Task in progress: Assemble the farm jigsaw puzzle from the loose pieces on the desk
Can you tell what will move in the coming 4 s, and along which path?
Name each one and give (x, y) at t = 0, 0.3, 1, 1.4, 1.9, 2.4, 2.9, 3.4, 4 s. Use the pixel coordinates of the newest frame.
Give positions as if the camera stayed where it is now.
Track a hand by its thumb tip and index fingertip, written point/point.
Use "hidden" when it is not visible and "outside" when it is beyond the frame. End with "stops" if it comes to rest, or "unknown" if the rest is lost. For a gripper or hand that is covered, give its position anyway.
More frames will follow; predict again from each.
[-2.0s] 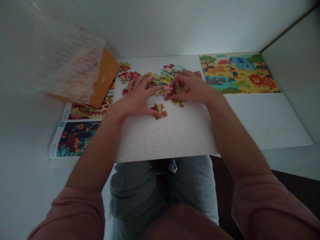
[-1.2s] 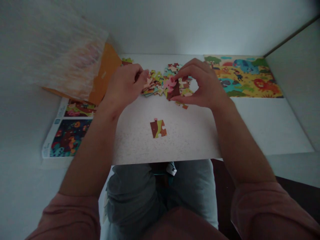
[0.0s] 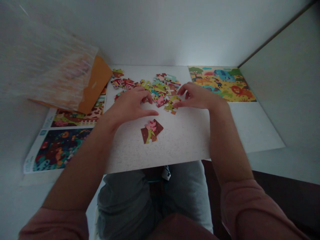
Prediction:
pink pig and mud puzzle piece: (154, 127) (150, 134) stops
lime and cream puzzle piece: (174, 102) (172, 103) (162, 109) (158, 132) stops
olive green puzzle piece with brown tab: (171, 109) (171, 109) (171, 109) (171, 109) (178, 103) (190, 120) stops
pink and red puzzle piece: (161, 101) (161, 101) (161, 101) (161, 101) (161, 101) (161, 101) (160, 105) (156, 124) (156, 124)
left hand: (156, 112)/(151, 105) (155, 125)/(152, 109) (149, 83)/(145, 93) (150, 86)/(144, 93) (146, 90)/(141, 94) (145, 90)/(141, 94) (146, 93)/(142, 95) (145, 91)/(143, 92) (145, 98)/(139, 85)
right hand: (172, 107)/(176, 98) (174, 109)/(177, 101) (165, 122)/(155, 109) (171, 117)/(174, 105) (177, 112)/(176, 99) (176, 102)/(177, 97) (161, 110)/(165, 99) (157, 100)/(162, 97) (159, 97)/(161, 87)

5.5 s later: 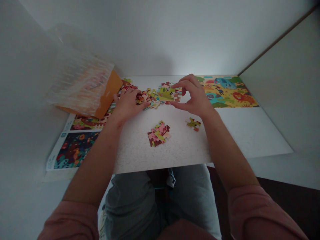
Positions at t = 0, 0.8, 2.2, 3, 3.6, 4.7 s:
green puzzle piece with white fence: (169, 93) (168, 92) (167, 95) (165, 96) (164, 97) (197, 115)
left hand: (148, 102)/(143, 93) (145, 103)/(142, 89) (159, 104)/(159, 81) (159, 105)/(161, 83) (162, 104)/(160, 86) (153, 102)/(149, 81)
right hand: (166, 102)/(166, 89) (170, 102)/(172, 89) (166, 107)/(165, 90) (164, 109)/(163, 90) (162, 110)/(161, 92) (196, 121)/(197, 109)

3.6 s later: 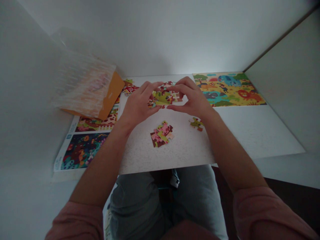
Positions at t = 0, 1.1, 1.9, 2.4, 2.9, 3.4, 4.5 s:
olive green puzzle piece with brown tab: (197, 124) (197, 124) (222, 124) hidden hidden hidden hidden
green puzzle piece with white fence: (167, 97) (200, 113) (221, 122) (223, 121) (226, 120) (229, 120) (229, 120)
pale blue puzzle piece with label: hidden hidden (179, 86) (178, 86) (183, 88) (169, 96) (168, 90)
left hand: (164, 104)/(162, 86) (155, 102)/(151, 81) (149, 95)/(150, 89) (149, 94)/(147, 91) (151, 96)/(149, 92) (164, 96)/(158, 98) (162, 91)/(155, 93)
right hand: (164, 110)/(164, 92) (200, 121)/(201, 109) (214, 121)/(207, 120) (175, 88)/(175, 78) (177, 88)/(179, 81) (167, 101)/(172, 95) (175, 90)/(178, 89)

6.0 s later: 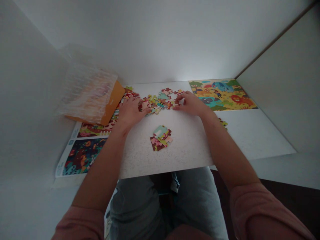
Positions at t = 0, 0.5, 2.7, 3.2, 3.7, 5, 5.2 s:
yellow window puzzle piece: (174, 104) (177, 105) (159, 128) (159, 128) (159, 128) hidden hidden
pink and cream puzzle piece: hidden hidden hidden hidden (195, 108) (221, 125) (221, 125)
left hand: (147, 108)/(143, 103) (147, 109)/(143, 102) (150, 114)/(148, 105) (153, 111)/(153, 101) (151, 114)/(149, 104) (152, 112)/(148, 103) (148, 112)/(145, 103)
right hand: (173, 108)/(176, 103) (178, 111)/(183, 102) (220, 114)/(222, 115) (157, 114)/(158, 105) (196, 108)/(201, 112) (162, 115)/(167, 119) (163, 111)/(165, 111)

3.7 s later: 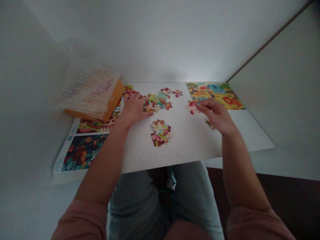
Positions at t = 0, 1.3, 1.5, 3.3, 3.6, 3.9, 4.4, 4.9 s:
pink and cream puzzle piece: (193, 107) (216, 122) stops
mint sky puzzle piece: hidden hidden hidden (147, 106) (150, 105) (164, 104) (167, 107) (165, 99)
left hand: (151, 112)/(149, 102) (152, 111)/(148, 102) (148, 110)/(145, 102) (145, 111)/(143, 104) (147, 110)/(145, 104) (160, 111)/(155, 103) (165, 107)/(162, 103) (164, 106)/(153, 102)
right hand: (194, 107)/(198, 111) (163, 112)/(167, 117) (163, 109)/(164, 110) (165, 104)/(169, 107) unknown

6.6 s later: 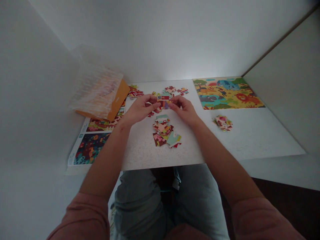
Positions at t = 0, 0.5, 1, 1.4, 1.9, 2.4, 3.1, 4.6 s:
red puzzle piece with farmer: (165, 103) (165, 102) (170, 134) stops
sky and red roof puzzle piece: (148, 113) (148, 113) (148, 113) (149, 110) (161, 125) stops
yellow and brown puzzle piece: hidden hidden hidden hidden (159, 107) (158, 106) (159, 105) (154, 91)
left hand: (165, 105)/(157, 103) (165, 104)/(162, 98) (150, 103)/(146, 101) (149, 109)/(145, 105) (156, 107)/(153, 103) (156, 110)/(155, 105) (157, 109)/(156, 104) (157, 98)/(152, 92)
right hand: (164, 104)/(169, 105) (166, 101)/(168, 105) (165, 108)/(168, 111) (168, 104)/(170, 104) (169, 106)/(172, 99) (165, 109)/(170, 103) (168, 107)/(170, 104) (174, 96)/(179, 97)

